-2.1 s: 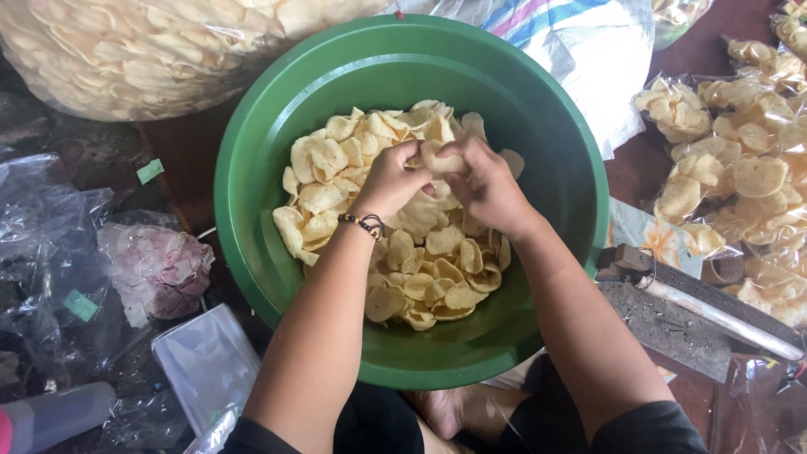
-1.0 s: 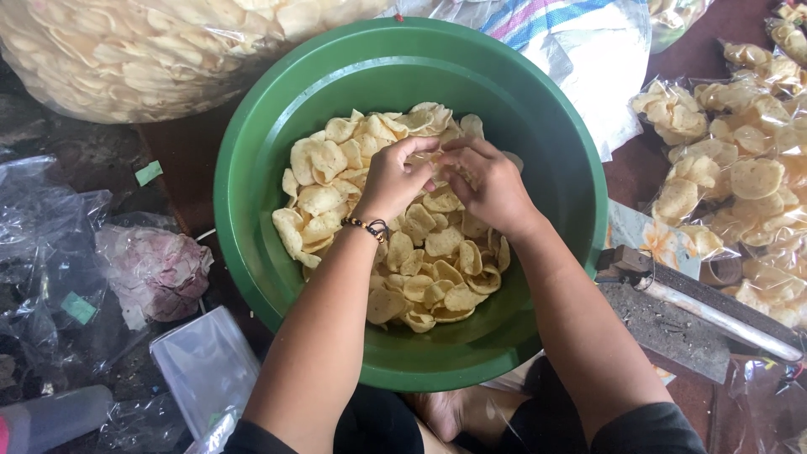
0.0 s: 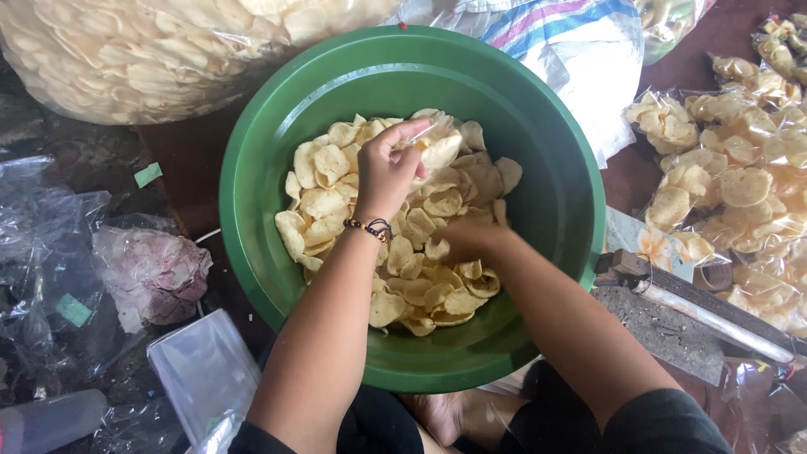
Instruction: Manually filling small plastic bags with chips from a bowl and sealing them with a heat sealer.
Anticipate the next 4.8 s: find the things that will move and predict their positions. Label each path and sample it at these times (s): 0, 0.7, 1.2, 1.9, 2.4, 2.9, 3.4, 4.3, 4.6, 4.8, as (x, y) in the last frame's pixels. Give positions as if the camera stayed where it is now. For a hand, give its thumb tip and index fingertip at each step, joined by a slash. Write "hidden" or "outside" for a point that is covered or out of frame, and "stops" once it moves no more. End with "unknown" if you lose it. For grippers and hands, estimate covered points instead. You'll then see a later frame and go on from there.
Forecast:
small clear plastic bag: (435, 145) (438, 151) (434, 144) (438, 149) (434, 153) (444, 174) (451, 167) (452, 167) (458, 178) (465, 180)
handful of chips: hidden (423, 317) (403, 257) (495, 128) (470, 143) (449, 155) (456, 159) hidden hidden hidden
left hand: (414, 152)/(428, 122) (426, 152)/(434, 132) (411, 144)/(425, 118) (415, 152)/(430, 123) (419, 156)/(434, 124) (429, 172)/(446, 142) (433, 168)/(453, 136) (432, 168)/(452, 138) (442, 174)/(462, 148) (443, 177)/(463, 153)
right hand: (442, 264)/(436, 245) (444, 331)/(425, 308) (419, 270)/(403, 262) (501, 137)/(495, 126) (475, 152)/(475, 150) (458, 171)/(451, 160) (461, 159)/(474, 129) (469, 151)/(470, 138) (473, 148)/(470, 139) (476, 143)/(474, 137)

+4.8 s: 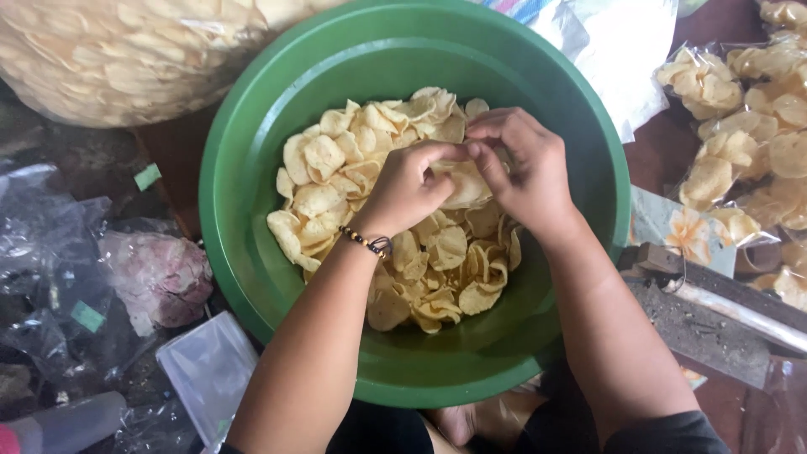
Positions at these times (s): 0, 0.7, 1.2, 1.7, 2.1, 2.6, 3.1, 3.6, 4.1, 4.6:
small clear plastic bag: (464, 180) (428, 183) (429, 208) (437, 196) (442, 196) (437, 200) (440, 201) (427, 214) (429, 216) (438, 199)
left hand: (443, 177)/(463, 150) (422, 170)/(443, 132) (448, 201)/(447, 172) (455, 206)/(450, 177) (456, 214)/(449, 180) (453, 213)/(448, 166) (451, 219)/(441, 197) (450, 207)/(446, 185) (441, 194)/(443, 167) (450, 192)/(452, 152)
right hand: (473, 143)/(470, 136) (430, 195)/(433, 172) (452, 155)/(448, 147) (484, 131)/(491, 145) (493, 140)/(482, 143) (490, 160)/(471, 159) (471, 159)/(468, 149) (451, 175)/(441, 165) (455, 161)/(455, 161) (464, 151)/(468, 152)

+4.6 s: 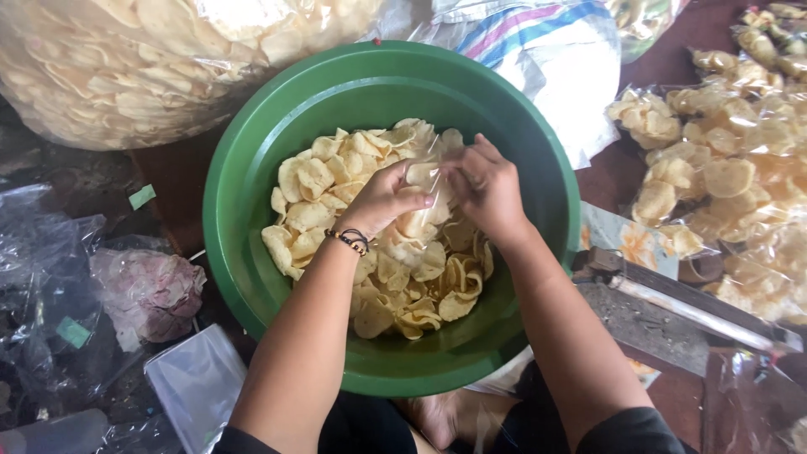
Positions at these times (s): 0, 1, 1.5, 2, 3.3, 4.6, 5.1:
small clear plastic bag: (419, 212) (605, 373) (620, 400) (615, 384) (593, 329) (566, 411) (560, 430)
left hand: (430, 206)/(431, 170) (652, 408)/(669, 344) (638, 376)/(636, 371) (596, 348)/(615, 349) (584, 272)/(579, 273) (556, 393)/(550, 365) (529, 388)/(541, 349)
right hand: (441, 168)/(444, 169) (679, 345)/(649, 322) (706, 373)/(682, 375) (675, 396)/(677, 391) (646, 296)/(642, 299) outside/(578, 412) outside/(558, 429)

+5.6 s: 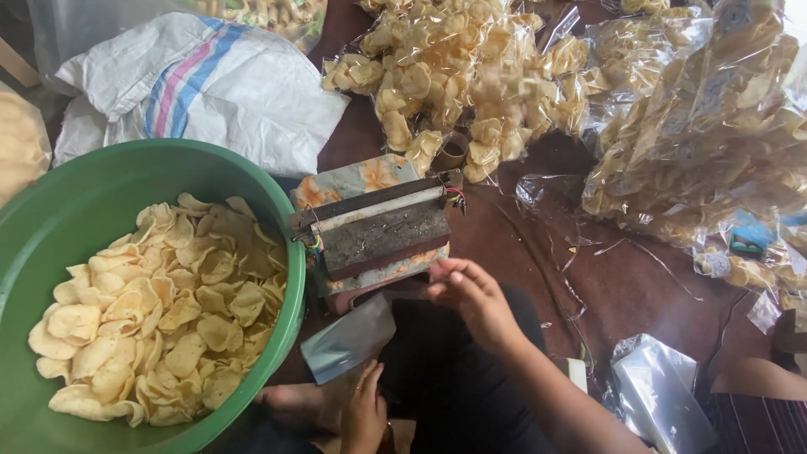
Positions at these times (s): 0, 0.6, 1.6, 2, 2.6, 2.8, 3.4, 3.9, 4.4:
small clear plastic bag: (349, 338) (364, 342) (359, 380) (113, 222) (100, 283) (126, 292) (145, 299) (195, 279) (198, 275)
left hand: (377, 401)/(380, 367) (335, 369)/(336, 359) (331, 402)/(318, 396) outside outside outside outside (120, 304)/(129, 299) (134, 296)/(122, 265)
right hand: (457, 276)/(442, 263) (382, 368)/(378, 372) (370, 395)/(366, 389) (288, 343)/(278, 339) (199, 335)/(170, 307) (197, 318)/(191, 303) (183, 332)/(167, 307) (176, 266)/(163, 245) (159, 262)/(149, 249)

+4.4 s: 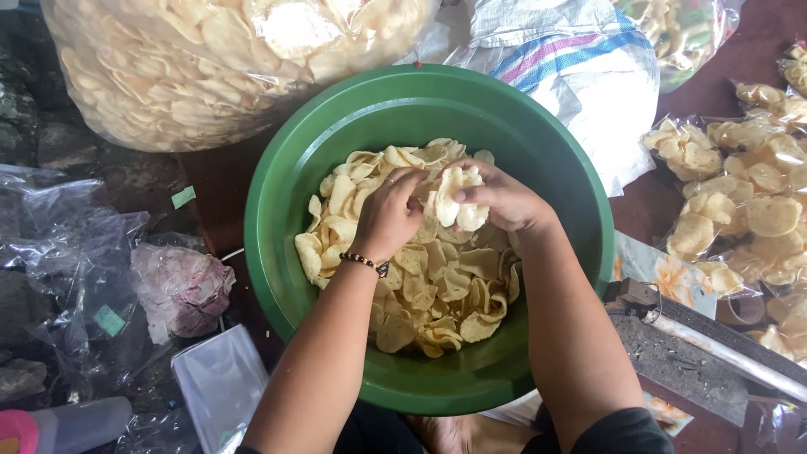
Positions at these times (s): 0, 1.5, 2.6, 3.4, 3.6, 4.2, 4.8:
small clear plastic bag: (426, 208) (435, 187) (419, 192) (420, 178) (410, 166) (411, 177) (425, 192)
handful of chips: (456, 198) (464, 162) (426, 163) hidden hidden hidden hidden
left hand: (411, 202)/(428, 175) (414, 195)/(419, 169) (415, 197)/(420, 176) (410, 188)/(410, 143) (400, 181)/(396, 136) (402, 186)/(405, 146) (422, 199)/(432, 158)
right hand: (458, 195)/(446, 174) (452, 160)/(470, 145) (427, 189)/(427, 170) (441, 170)/(432, 166) (455, 179)/(448, 180) (482, 158)/(480, 164) (429, 189)/(433, 190)

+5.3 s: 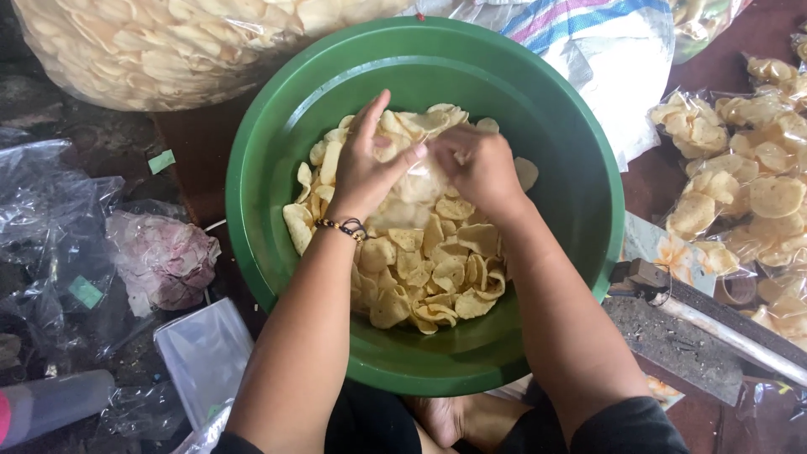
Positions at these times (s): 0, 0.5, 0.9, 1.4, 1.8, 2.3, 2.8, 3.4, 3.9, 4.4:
small clear plastic bag: (416, 183) (406, 151) (406, 159) (410, 136) (430, 166) (428, 176) (418, 182) (473, 216) (602, 359) (667, 381)
pale yellow chip: hidden hidden hidden (481, 143) (453, 132) hidden hidden hidden hidden hidden
left hand: (423, 146)/(387, 89) (433, 147)/(410, 134) (408, 126)/(386, 108) (419, 159)/(400, 120) (425, 189)/(423, 139) (441, 200)/(421, 130) (440, 177)/(429, 156) (501, 216)/(498, 175) (606, 289)/(608, 288) (642, 357)/(658, 342)
right hand: (437, 150)/(434, 157) (482, 109)/(476, 117) (388, 237)/(410, 225) (491, 135)/(498, 139) (462, 129)/(463, 119) (454, 143)/(455, 135) (447, 140)/(442, 134) (529, 179)/(527, 174) (692, 332)/(682, 337) (705, 403)/(711, 397)

